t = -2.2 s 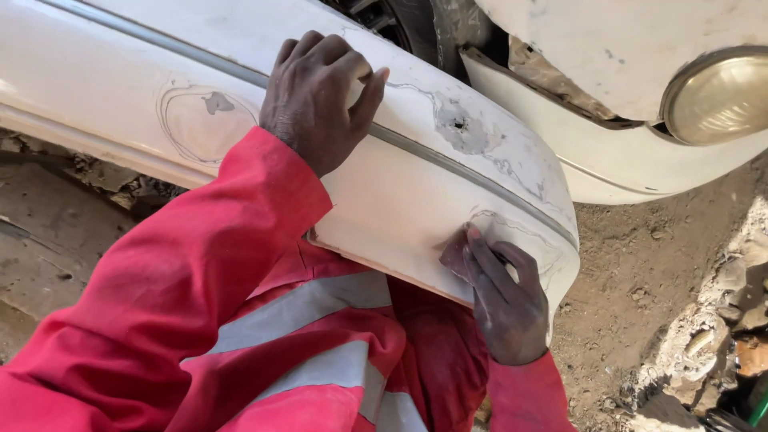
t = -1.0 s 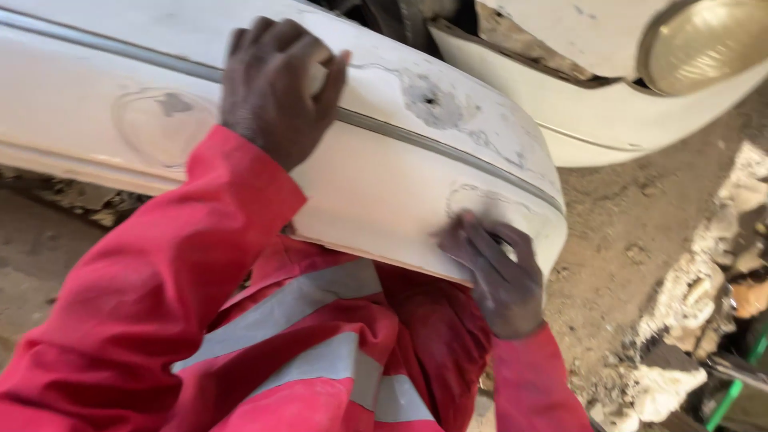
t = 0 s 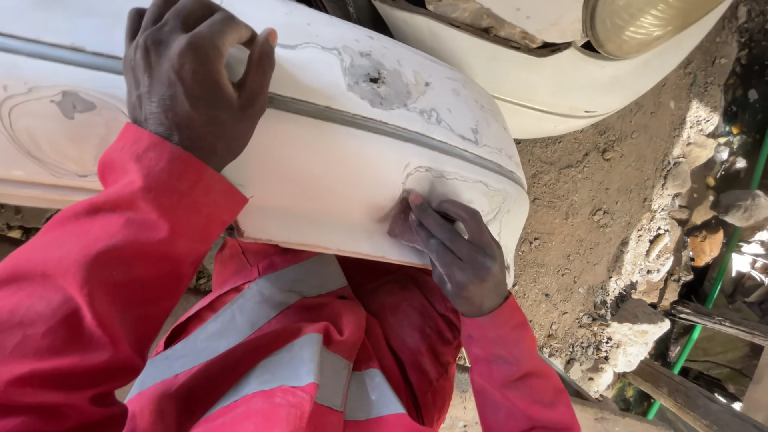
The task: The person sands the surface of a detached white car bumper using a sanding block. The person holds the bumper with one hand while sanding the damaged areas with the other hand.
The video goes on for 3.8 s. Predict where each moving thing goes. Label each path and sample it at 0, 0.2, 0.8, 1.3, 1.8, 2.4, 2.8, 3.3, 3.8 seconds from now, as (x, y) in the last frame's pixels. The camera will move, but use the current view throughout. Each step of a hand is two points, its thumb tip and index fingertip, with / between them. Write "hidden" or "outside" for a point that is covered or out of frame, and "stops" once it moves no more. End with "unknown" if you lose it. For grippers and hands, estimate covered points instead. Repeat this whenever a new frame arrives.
folded maroon sandpaper piece: (406, 221) (432, 239) (435, 235) (463, 246) (448, 230) (451, 233) (444, 247) (473, 244) (468, 237)
left hand: (271, 33)/(249, 51) (270, 35)/(247, 52) outside (472, 10)/(444, 23) outside/(434, 8) outside/(426, 11) outside/(427, 10) stops
right hand: (428, 235)/(420, 219) (445, 247)/(429, 231) (440, 249)/(439, 233) (460, 254)/(457, 250) (454, 241)/(449, 221) (451, 240)/(467, 220) (457, 254)/(452, 256) (469, 246)/(470, 237) (473, 249)/(476, 235)

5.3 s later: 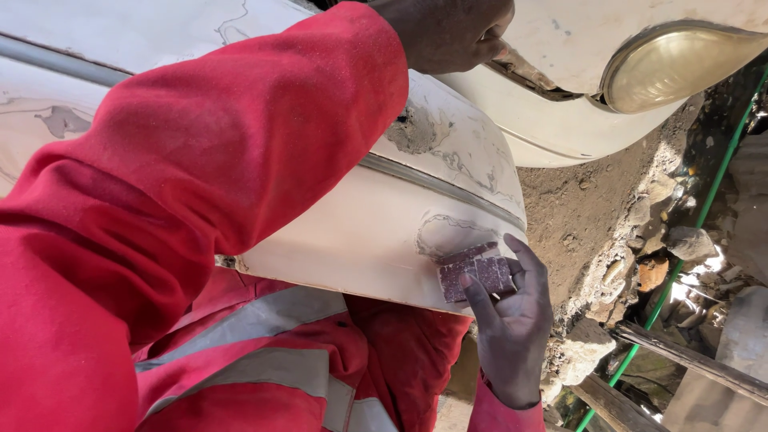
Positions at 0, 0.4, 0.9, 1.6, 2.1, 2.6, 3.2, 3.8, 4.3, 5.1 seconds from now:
folded maroon sandpaper piece: (474, 275) (464, 290) (467, 267) (461, 270) (480, 272) (472, 276) (455, 271) (478, 272) (441, 268) (476, 270)
left hand: (508, 52)/(479, 38) (509, 51)/(476, 41) (498, 53)/(468, 42) (490, 49)/(488, 34) (475, 44)/(488, 37) (488, 42)/(494, 45) (510, 92)/(489, 73) (496, 87)/(468, 67) unknown
right hand: (462, 280)/(506, 244) (461, 318)/(476, 274) (460, 267)/(475, 253) (455, 257)/(472, 236) (462, 259)/(478, 246) (457, 259)/(475, 251) (443, 256)/(462, 247) (453, 257)/(475, 248) (432, 258)/(449, 247) (449, 256)/(471, 246)

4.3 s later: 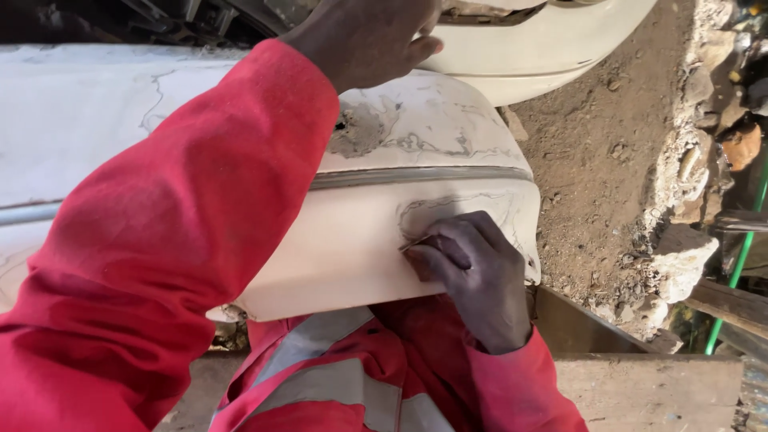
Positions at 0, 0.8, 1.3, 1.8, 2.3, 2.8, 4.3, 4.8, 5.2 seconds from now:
folded maroon sandpaper piece: (434, 256) (472, 244) (431, 253) (479, 245) (490, 241) (473, 243) (437, 243) (479, 242) (460, 245)
right hand: (422, 248)/(435, 232) (440, 240)/(458, 223) (420, 243)/(435, 230) (467, 246)/(480, 226) (513, 238)/(511, 210) (450, 242)/(467, 217) (426, 245)/(439, 225) (448, 242)/(458, 228) (440, 242)/(458, 222)

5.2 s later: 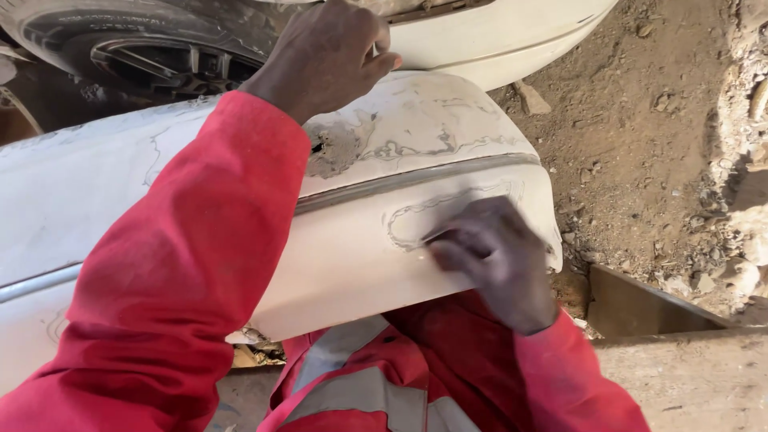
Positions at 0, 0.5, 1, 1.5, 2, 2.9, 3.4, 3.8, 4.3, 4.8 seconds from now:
folded maroon sandpaper piece: (456, 246) (428, 256) (480, 255) (462, 252) (425, 264) (427, 272) (422, 270) (414, 273) (402, 263) (416, 264)
left hand: (398, 63)/(371, 67) (404, 60)/(378, 62) (391, 59)/(363, 67) (389, 58)/(357, 65) (396, 55)/(373, 33) (407, 55)/(393, 22) (406, 57)/(394, 18) (402, 56)/(389, 18) (403, 63)/(386, 30) (396, 61)/(372, 41)
right hand: (436, 246)/(450, 223) (415, 258)/(429, 236) (486, 262)/(486, 232) (477, 260)/(484, 230) (432, 277)/(425, 267) (427, 273)/(422, 268) (417, 267)/(415, 264) (414, 272)/(408, 264) (411, 264)/(406, 260) (434, 273)/(412, 259)

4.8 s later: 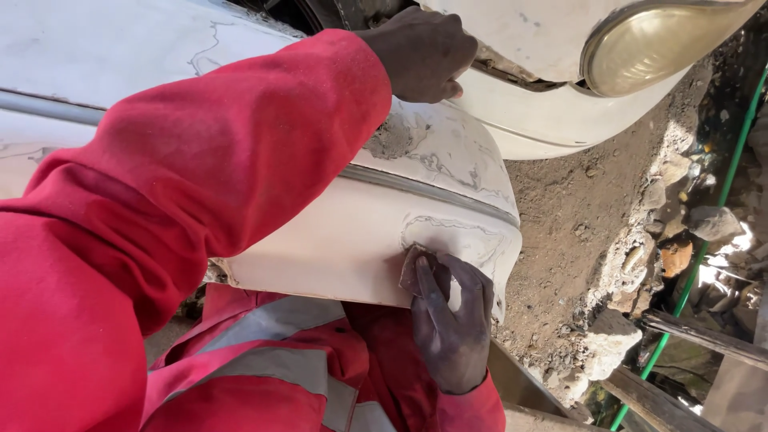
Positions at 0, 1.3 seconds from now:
left hand: (461, 92)/(449, 65) (465, 94)/(465, 61)

